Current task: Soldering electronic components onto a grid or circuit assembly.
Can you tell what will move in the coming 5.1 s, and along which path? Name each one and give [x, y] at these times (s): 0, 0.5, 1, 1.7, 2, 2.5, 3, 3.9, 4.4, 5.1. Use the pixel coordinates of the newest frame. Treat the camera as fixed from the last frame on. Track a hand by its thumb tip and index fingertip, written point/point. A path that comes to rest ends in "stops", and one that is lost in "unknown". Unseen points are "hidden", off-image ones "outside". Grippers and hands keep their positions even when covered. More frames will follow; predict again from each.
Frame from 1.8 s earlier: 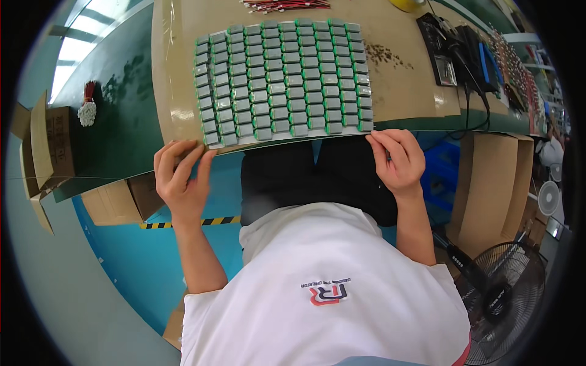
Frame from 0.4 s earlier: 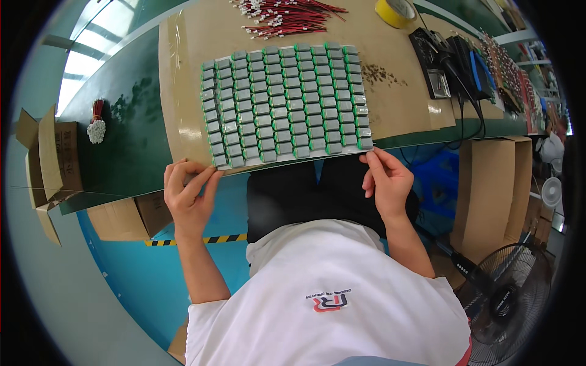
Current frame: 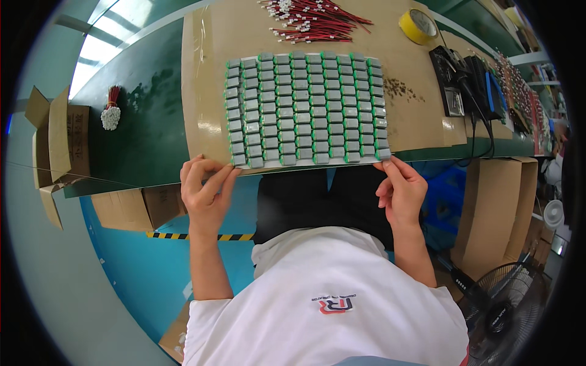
sheet of grey and green components: [308, 108] [306, 94] [302, 96] [306, 93] stops
left hand: [235, 170]/[230, 167] [239, 160]/[233, 158] [195, 111]/[191, 86] [223, 78]/[215, 48] [240, 72]/[235, 47] [239, 72]/[236, 47] [246, 73]/[241, 49] [235, 91]/[225, 60] [158, 187]/[148, 182] [163, 238]/[201, 236]
right hand: [387, 160]/[383, 153] [392, 141]/[386, 139] [414, 138]/[411, 134] [396, 101]/[397, 76] [373, 66]/[373, 46] [367, 65]/[363, 45] [350, 63]/[348, 35] [379, 78]/[378, 43] [454, 132]/[452, 114] [266, 231]/[245, 207]

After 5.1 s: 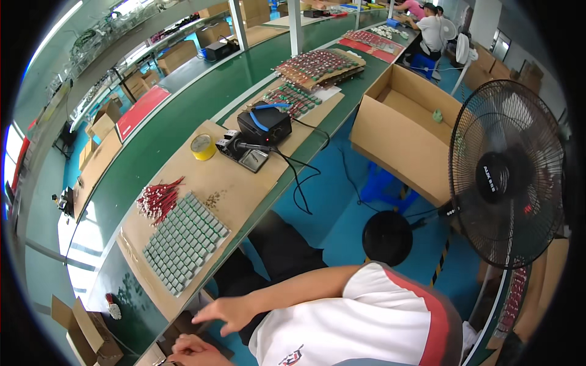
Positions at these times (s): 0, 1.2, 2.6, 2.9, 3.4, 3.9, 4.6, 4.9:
black soldering iron: [249, 146] [249, 146] [249, 146] [252, 145] [227, 151] [211, 150] [205, 172] [207, 179]
thin solder wire: hidden hidden [180, 281] [124, 247] [115, 224] [122, 229] [140, 224] [145, 223]
left hand: [166, 355]/[190, 350] outside/[211, 364] [192, 287]/[195, 282] [132, 250]/[139, 252] [118, 228]/[120, 227] [127, 228]/[131, 230] [152, 227]/[153, 229] [161, 228]/[161, 229]
right hand: [224, 330]/[198, 321] [326, 246]/[324, 245] [264, 151]/[265, 157] [264, 138]/[264, 137] [227, 149]/[223, 142] [209, 150]/[200, 146] [208, 167]/[204, 162] [212, 166]/[207, 174]

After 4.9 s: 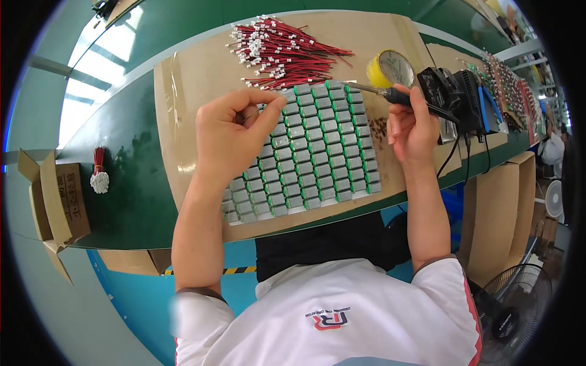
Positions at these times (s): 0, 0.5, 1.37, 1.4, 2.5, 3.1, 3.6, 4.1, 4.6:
black soldering iron: [403, 98] [392, 101] [390, 101] [390, 101] [416, 123] [446, 118] [272, 69] [262, 85] [263, 86]
thin solder wire: [289, 97] [299, 103] [299, 103] [299, 103] [265, 84] [169, 91] [183, 100] [195, 114] [195, 111]
left hand: [277, 103]/[274, 102] [284, 109]/[282, 109] [285, 109]/[281, 107] [285, 109]/[281, 107] [251, 86]/[248, 89] [159, 95]/[161, 100] [173, 103]/[172, 109] [189, 118]/[188, 126] [190, 116]/[189, 125]
right hand: [420, 90]/[393, 83] [410, 92]/[383, 87] [408, 91]/[381, 88] [408, 91]/[380, 88] [400, 117]/[406, 101] [432, 96]/[436, 77] [285, 57]/[268, 49] [284, 93]/[273, 70] [284, 87]/[271, 66]

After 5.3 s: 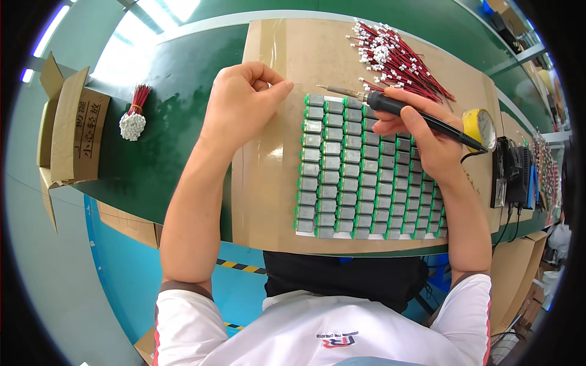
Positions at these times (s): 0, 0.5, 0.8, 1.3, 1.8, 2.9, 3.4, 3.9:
black soldering iron: [396, 108] [387, 111] [386, 112] [387, 112] [386, 112] [386, 118] stops
thin solder wire: [298, 84] [297, 91] [297, 93] [298, 93] [299, 92] [300, 100] stops
left hand: [285, 84]/[277, 90] [282, 91]/[276, 96] [282, 92]/[276, 97] [284, 91]/[277, 98] [285, 92]/[277, 97] [287, 100]/[278, 102] stops
right hand: [408, 109]/[388, 87] [394, 115]/[377, 91] [390, 116]/[374, 93] [390, 115]/[373, 93] [388, 116]/[373, 94] [390, 121]/[374, 100] stops

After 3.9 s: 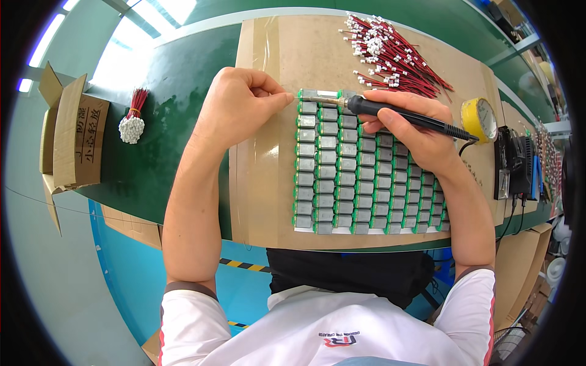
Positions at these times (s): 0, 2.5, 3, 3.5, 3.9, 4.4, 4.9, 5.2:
black soldering iron: [383, 111] hidden [382, 112] [388, 113] [395, 103] [389, 110] [385, 115] [382, 117]
thin solder wire: [297, 98] [297, 101] [295, 97] [266, 51] [258, 64] [280, 99] [283, 109] [287, 109]
left hand: [284, 97]/[276, 100] [285, 101]/[277, 106] [285, 95]/[276, 100] [254, 52]/[246, 71] [244, 60]/[237, 74] [273, 100]/[267, 105] [274, 110]/[268, 114] [277, 110]/[270, 114]

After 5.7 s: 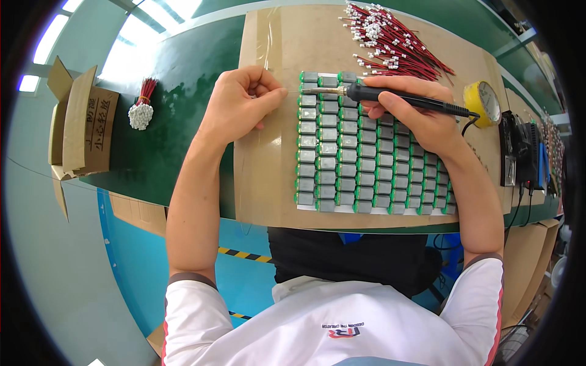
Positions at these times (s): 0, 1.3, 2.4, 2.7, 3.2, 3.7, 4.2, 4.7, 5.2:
black soldering iron: [383, 96] [382, 98] [381, 99] [386, 91] [388, 87] [404, 72] [391, 104] [385, 110] hidden
thin solder wire: [292, 91] [294, 94] [296, 95] [285, 83] [305, 111] [259, 45] [286, 95] [294, 100] [295, 100]
left hand: [283, 91]/[276, 95] [284, 95]/[277, 99] [287, 95]/[281, 100] [277, 84]/[273, 84] [293, 110]/[293, 112] [256, 51]/[250, 59] [276, 95]/[272, 99] [284, 100]/[277, 104] [285, 101]/[277, 105]
right hand: [385, 98]/[367, 81] [384, 101]/[366, 84] [383, 102]/[365, 85] [389, 92]/[370, 73] [392, 84]/[372, 66] [408, 71]/[389, 49] [398, 103]/[375, 85] [391, 113]/[369, 96] unknown

